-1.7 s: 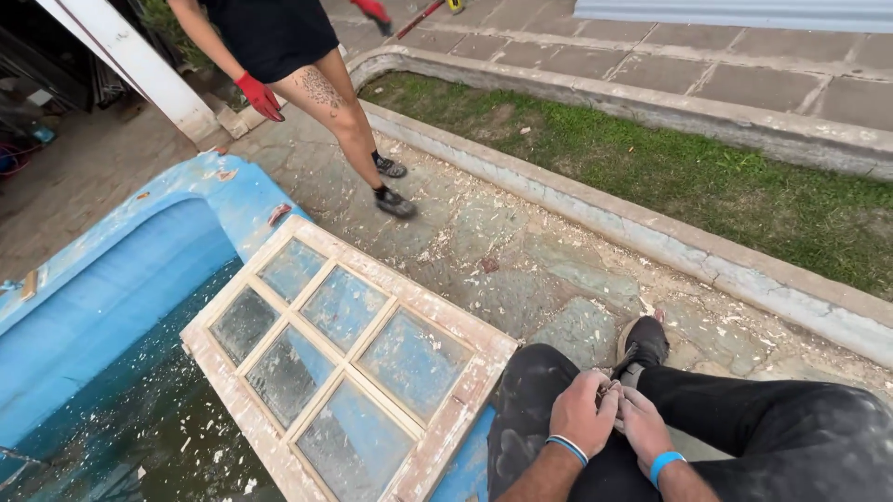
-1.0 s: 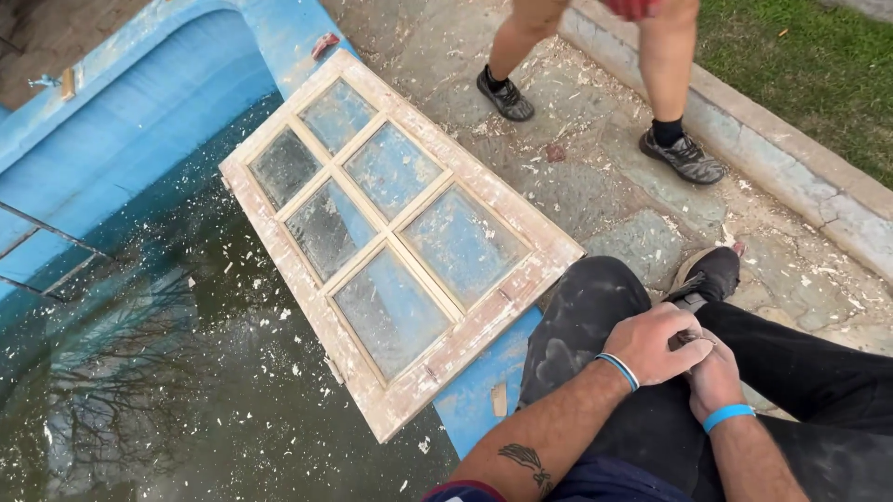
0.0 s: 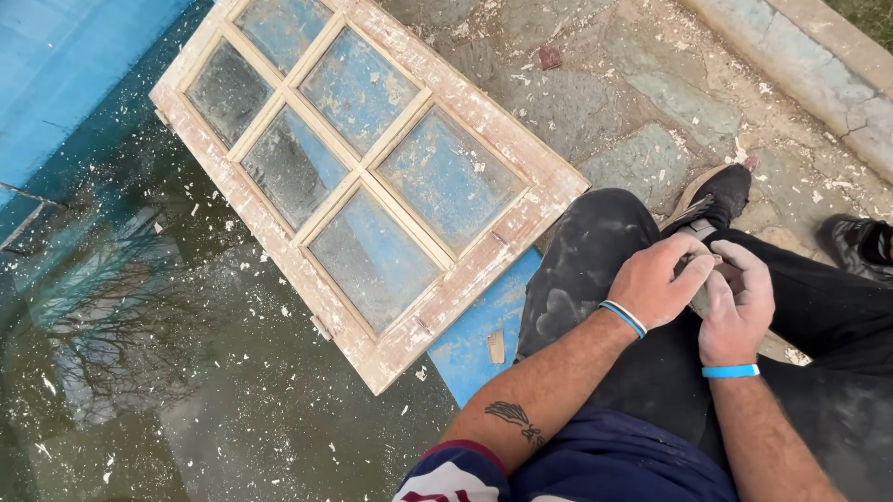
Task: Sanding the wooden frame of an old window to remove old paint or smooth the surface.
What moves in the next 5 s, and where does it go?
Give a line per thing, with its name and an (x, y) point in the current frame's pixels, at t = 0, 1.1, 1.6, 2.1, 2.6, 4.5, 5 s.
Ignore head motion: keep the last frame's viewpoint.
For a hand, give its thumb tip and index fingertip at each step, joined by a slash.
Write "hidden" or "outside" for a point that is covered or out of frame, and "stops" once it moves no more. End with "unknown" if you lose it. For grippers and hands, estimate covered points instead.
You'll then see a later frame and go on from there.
wooden six-pane window: (352, 160) (352, 160) (352, 160) (352, 160) (352, 160) (414, 206) (361, 238)
folded piece of sandpaper: (714, 272) (694, 263) (696, 265) (696, 273) (708, 275) hidden (393, 280)
left hand: (702, 266)/(701, 266) (440, 350)/(402, 329) (476, 298)/(449, 267) (540, 267)/(513, 233) (407, 353)/(372, 356) (398, 338)/(384, 331) (395, 326)/(396, 323)
right hand: (713, 276)/(722, 251) (709, 260)/(710, 258) (710, 261)/(700, 263) (710, 267)/(696, 266) (723, 272)/(710, 271) unknown

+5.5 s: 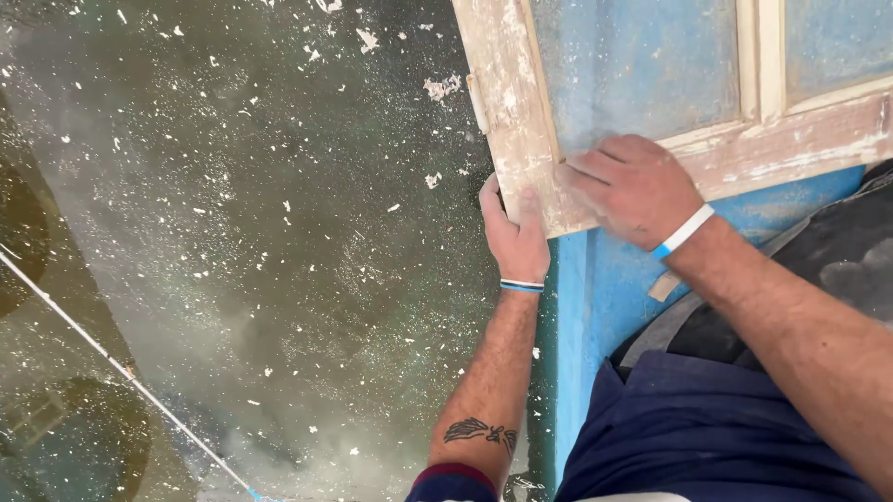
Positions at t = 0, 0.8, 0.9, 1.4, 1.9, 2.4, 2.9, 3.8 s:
wooden six-pane window: (670, 91) (642, 119) (652, 97) (664, 109) (645, 122) (653, 114) (665, 116) (722, 69)
folded piece of sandpaper: (579, 163) (597, 161) (602, 163) (583, 168) (595, 164) (586, 168) (588, 177) (732, 129)
left hand: (526, 191)/(504, 175) (532, 204)/(503, 183) (542, 206)/(511, 183) (539, 203)/(508, 185) (539, 203)/(507, 186) (535, 201)/(504, 183) (543, 206)/(509, 188) (585, 254)/(525, 210)
right hand: (574, 185)/(571, 175) (623, 175)/(596, 155) (619, 194)/(596, 184) (576, 188)/(584, 183) (597, 186)/(601, 176) (576, 207)/(580, 193) (579, 211)/(574, 196) (742, 134)/(741, 127)

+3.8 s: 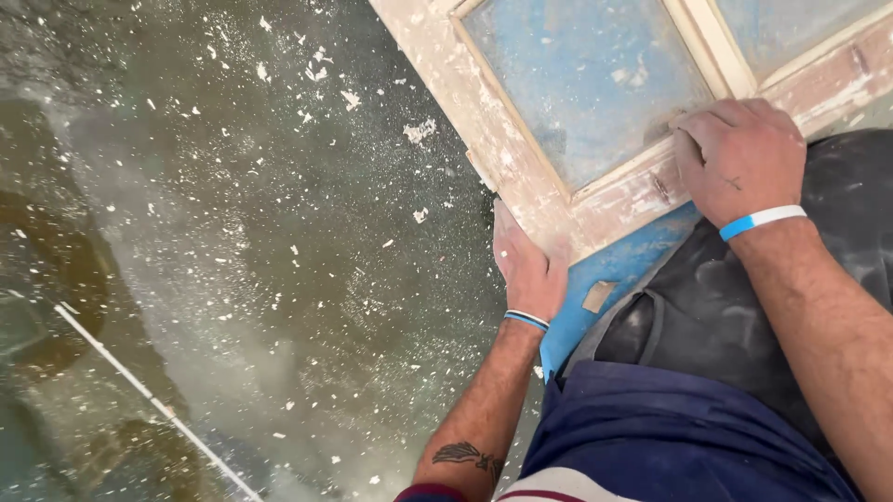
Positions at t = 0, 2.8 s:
wooden six-pane window: (642, 77) outside
folded piece of sandpaper: (679, 127) (566, 104)
left hand: (561, 244)/(506, 207) (560, 120)/(579, 122)
right hand: (688, 130)/(687, 125) (691, 48)/(743, 14)

